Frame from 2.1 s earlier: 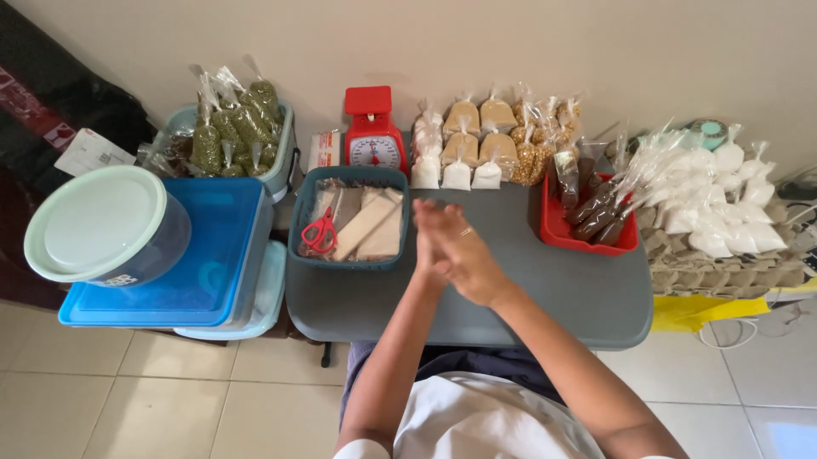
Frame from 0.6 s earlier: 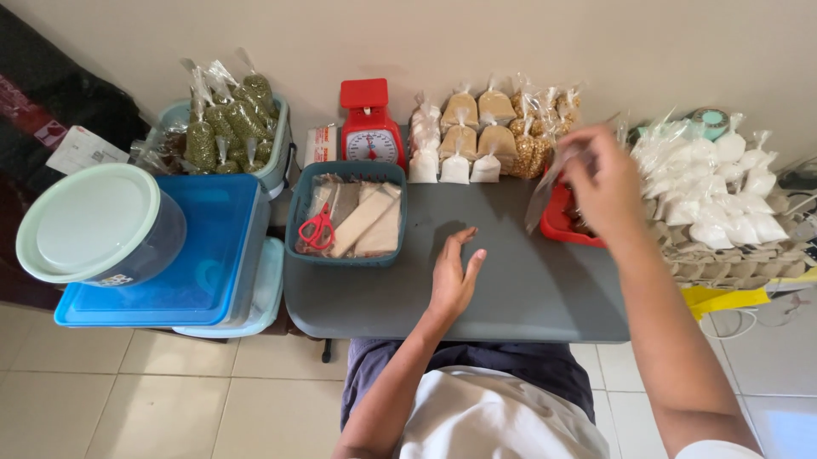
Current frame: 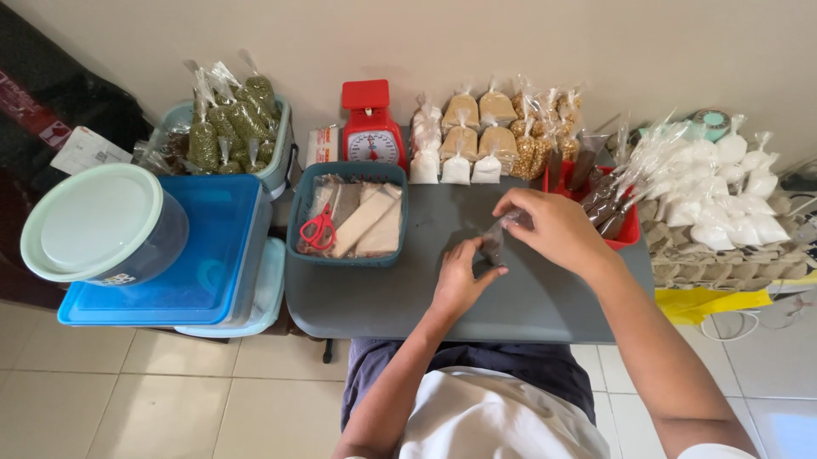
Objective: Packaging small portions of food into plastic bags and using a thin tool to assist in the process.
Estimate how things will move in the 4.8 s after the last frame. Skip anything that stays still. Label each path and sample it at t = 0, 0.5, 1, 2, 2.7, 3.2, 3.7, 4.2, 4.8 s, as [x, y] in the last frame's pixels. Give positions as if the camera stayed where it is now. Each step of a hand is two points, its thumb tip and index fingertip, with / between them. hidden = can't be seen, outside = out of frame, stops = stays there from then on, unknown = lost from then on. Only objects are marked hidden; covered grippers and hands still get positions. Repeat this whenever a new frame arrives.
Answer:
narrow clear bag of brown powder: [493, 244] [494, 235] [485, 238] [492, 237] [504, 221] [508, 227] [505, 228] [505, 238] [494, 233]
left hand: [507, 272]/[485, 240] [492, 262]/[472, 228] [486, 259]/[476, 240] [495, 265]/[482, 240] [515, 232]/[521, 232] [520, 239]/[521, 244] [517, 228]/[516, 240] [512, 218]/[513, 240] [490, 199]/[502, 232]
right hand: [507, 229]/[499, 215] [512, 208]/[510, 195] [508, 199]/[506, 191] [505, 193]/[500, 191] [507, 188]/[503, 186] [500, 174]/[497, 172] [500, 163]/[497, 160] [488, 163]/[482, 146] [514, 223]/[482, 251]

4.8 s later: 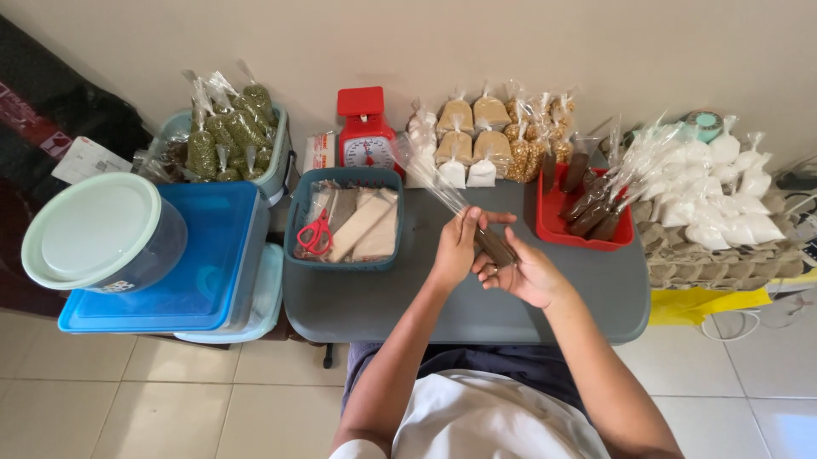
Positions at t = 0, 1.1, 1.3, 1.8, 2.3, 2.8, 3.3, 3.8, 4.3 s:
left hand: [480, 202]/[492, 235] [476, 210]/[501, 209] [479, 212]/[501, 211] [480, 214]/[500, 207] [478, 211]/[495, 202] [475, 208]/[497, 200] [480, 213]/[500, 207] [481, 214]/[499, 204] [475, 215]/[493, 204]
right hand: [506, 226]/[476, 254] [484, 246]/[499, 229] [495, 239]/[504, 237] [531, 224]/[498, 243] [501, 247]/[507, 235] [531, 227]/[502, 233] [501, 254]/[508, 244] [508, 247]/[494, 255] [492, 262]/[499, 254]

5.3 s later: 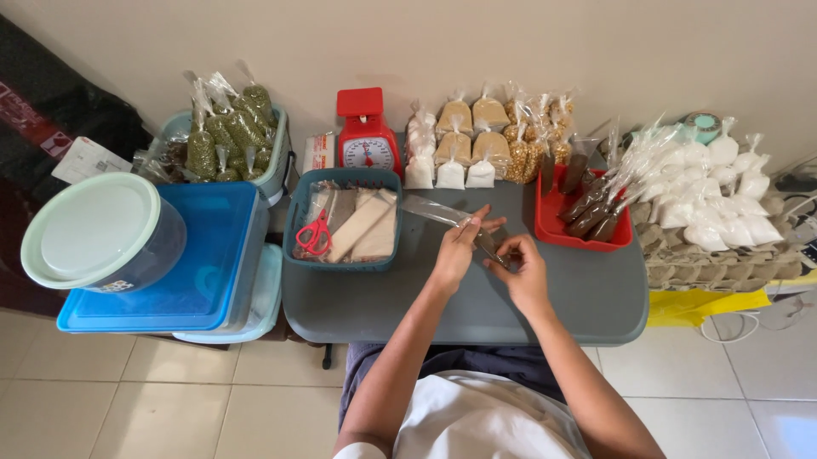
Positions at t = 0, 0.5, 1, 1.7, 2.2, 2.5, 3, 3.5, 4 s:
narrow clear bag of brown powder: [485, 241] [492, 235] [494, 229] [487, 234] [479, 223] [497, 213] [505, 271] [487, 258] [481, 229]
left hand: [475, 218]/[490, 206] [505, 252]/[504, 256] [493, 238]/[499, 242] [494, 235]/[490, 233] [474, 222]/[484, 216] [479, 214]/[477, 207] [504, 254]/[499, 248] [491, 243]/[482, 246] [480, 231]/[483, 234]
right hand: [481, 261]/[500, 253] [479, 250]/[488, 218] [526, 192]/[527, 185] [554, 183]/[548, 179] [489, 247]/[479, 236] [467, 269]/[465, 256] [498, 246]/[496, 240] [499, 237]/[496, 238] [493, 232]/[490, 227]

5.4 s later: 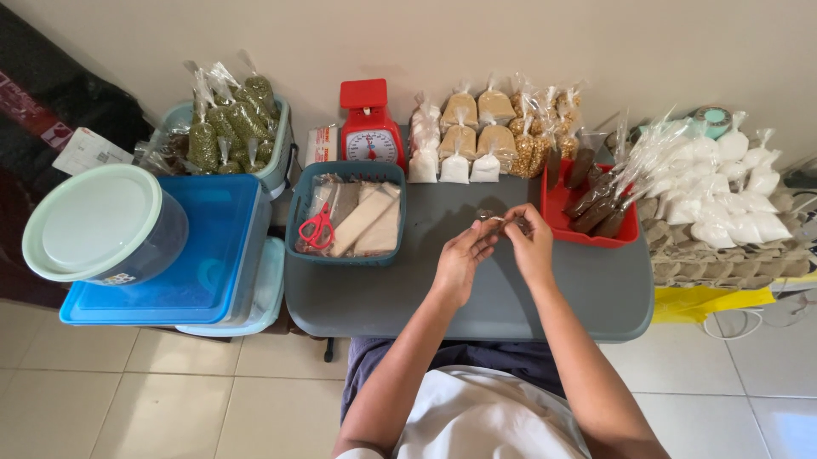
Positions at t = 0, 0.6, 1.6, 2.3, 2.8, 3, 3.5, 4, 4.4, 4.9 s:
narrow clear bag of brown powder: [490, 233] [497, 238] [500, 239] [505, 252] [500, 245] [500, 246] [500, 252] stops
left hand: [479, 222]/[496, 222] [503, 252]/[500, 239] [482, 217]/[484, 213] [485, 209]/[485, 206] [481, 198]/[483, 196] [479, 193]/[481, 190] [468, 186]/[468, 185] [491, 219]/[495, 211] [487, 215]/[489, 215] [487, 214]/[493, 218]
right hand: [506, 225]/[504, 219] [505, 231]/[506, 229] [498, 230]/[491, 226] [494, 239]/[493, 239] [488, 242]/[481, 246] [489, 241]/[480, 247] [497, 240]/[483, 246] [489, 235]/[479, 235] [489, 235]/[476, 236] [487, 236]/[482, 243]

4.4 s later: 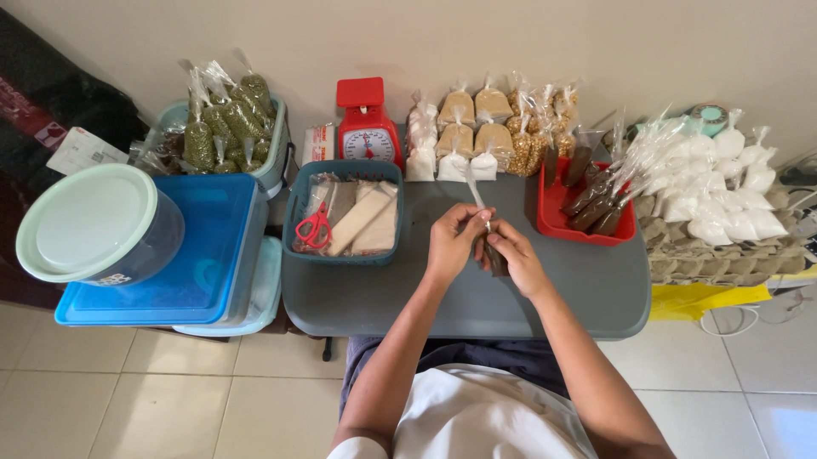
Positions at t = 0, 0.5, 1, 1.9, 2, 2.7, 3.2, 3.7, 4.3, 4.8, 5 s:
narrow clear bag of brown powder: [494, 251] [497, 251] [497, 251] [487, 250] [488, 237] [505, 222] [487, 237] [494, 242] [582, 189] [585, 203] [582, 203]
left hand: [485, 213]/[487, 213] [485, 212]/[491, 216] [484, 210]/[492, 214] [499, 230]/[482, 202] [505, 255]/[479, 214] [499, 260]/[481, 225] [498, 253]/[484, 235] [502, 263]/[489, 261] [488, 249]/[494, 250] stops
right hand: [488, 233]/[474, 234] [485, 234]/[481, 242] [486, 238]/[479, 243] [487, 223]/[480, 221] [492, 220]/[485, 217] [516, 193]/[504, 197] [494, 217]/[486, 221] [514, 206]/[505, 219] [637, 151]/[622, 166] [601, 176]/[611, 188] [633, 169]/[650, 160]

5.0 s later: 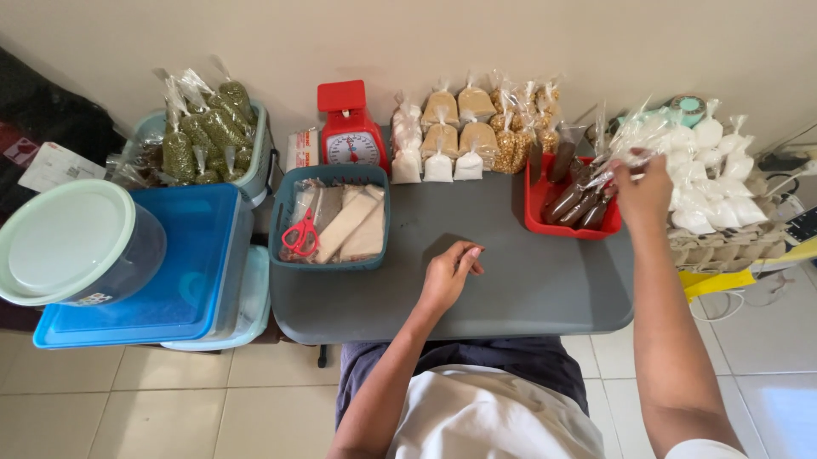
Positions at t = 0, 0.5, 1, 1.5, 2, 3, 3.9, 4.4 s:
narrow clear bag of brown powder: [536, 159] [536, 159] [534, 152] [530, 165] [466, 236] [458, 230] [469, 242] [481, 234]
left hand: [475, 250]/[482, 251] [476, 250]/[483, 253] [475, 251]/[480, 250] [467, 246]/[461, 232] [476, 252]/[459, 226] [471, 256]/[442, 220] [494, 259]/[462, 217] [495, 236]/[499, 241]
right hand: [615, 164]/[632, 154] [596, 131]/[603, 131] [525, 139]/[540, 119] [554, 125]/[549, 132] [472, 201]/[466, 200] [473, 182]/[463, 175] [476, 187]/[462, 194] [480, 160]/[464, 177]

